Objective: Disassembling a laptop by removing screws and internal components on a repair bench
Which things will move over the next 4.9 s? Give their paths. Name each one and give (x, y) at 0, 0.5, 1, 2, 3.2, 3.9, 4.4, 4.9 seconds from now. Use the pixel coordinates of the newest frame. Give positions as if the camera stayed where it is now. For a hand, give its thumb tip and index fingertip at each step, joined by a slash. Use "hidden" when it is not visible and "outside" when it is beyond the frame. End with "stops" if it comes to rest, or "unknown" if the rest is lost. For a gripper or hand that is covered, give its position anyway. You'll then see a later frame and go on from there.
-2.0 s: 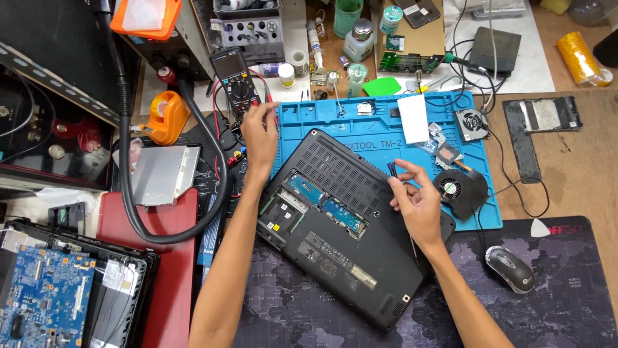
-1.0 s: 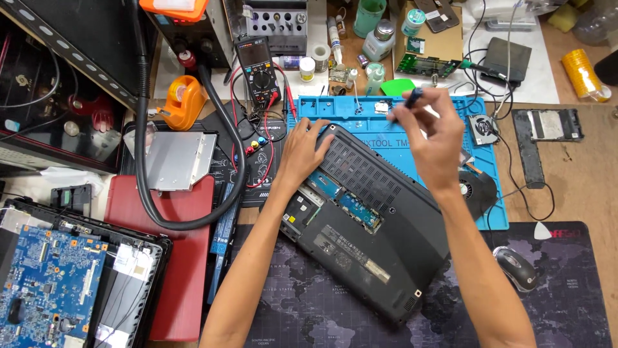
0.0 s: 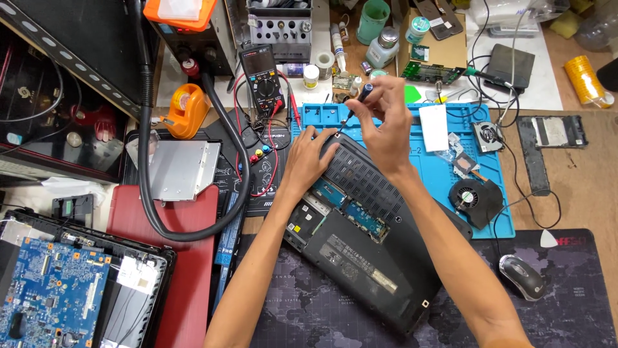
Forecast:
right hand: (353, 99)/(370, 86) (337, 89)/(354, 67) (351, 95)/(364, 75) (360, 91)/(367, 76) (346, 106)/(363, 97) (354, 100)/(369, 85) (355, 106)/(372, 93) (360, 106)/(373, 89)

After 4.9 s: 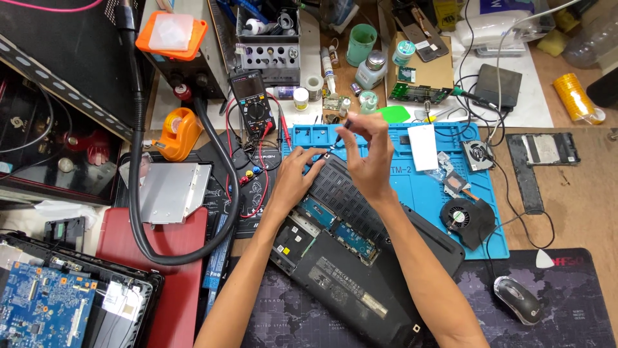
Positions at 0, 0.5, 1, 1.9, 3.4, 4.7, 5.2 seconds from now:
right hand: (343, 129)/(355, 114) (342, 131)/(354, 115) (335, 135)/(350, 120) (351, 125)/(360, 105) (336, 109)/(345, 96) (335, 114)/(340, 101) (331, 118)/(340, 108)

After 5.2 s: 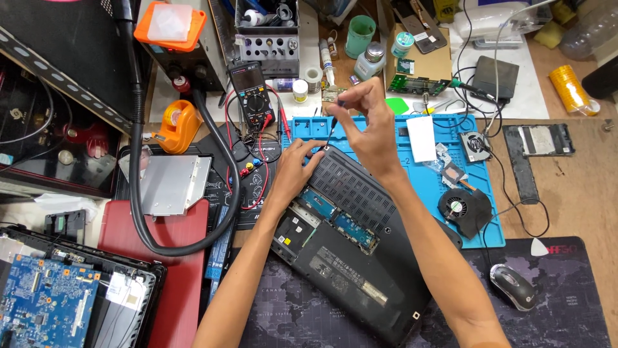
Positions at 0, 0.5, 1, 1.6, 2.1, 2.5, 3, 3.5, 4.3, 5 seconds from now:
dark-handled precision screwdriver: (334, 122) (332, 122) (335, 119) (335, 117) (337, 117) (355, 125) (373, 164) stops
left hand: (322, 153)/(327, 142) (322, 153)/(327, 144) (321, 153)/(326, 143) (322, 154)/(326, 144) (323, 153)/(328, 145) (324, 154)/(323, 154) (323, 150)/(322, 151) (323, 150)/(323, 151) (315, 142)/(319, 143) (304, 127)/(310, 121)
right hand: (332, 108)/(342, 97) (325, 111)/(338, 93) (336, 104)/(343, 90) (334, 108)/(344, 83) (340, 110)/(350, 82) (347, 123)/(341, 103) (342, 162)/(334, 147) (343, 161)/(336, 149) (343, 161)/(339, 153) (345, 161)/(342, 154)

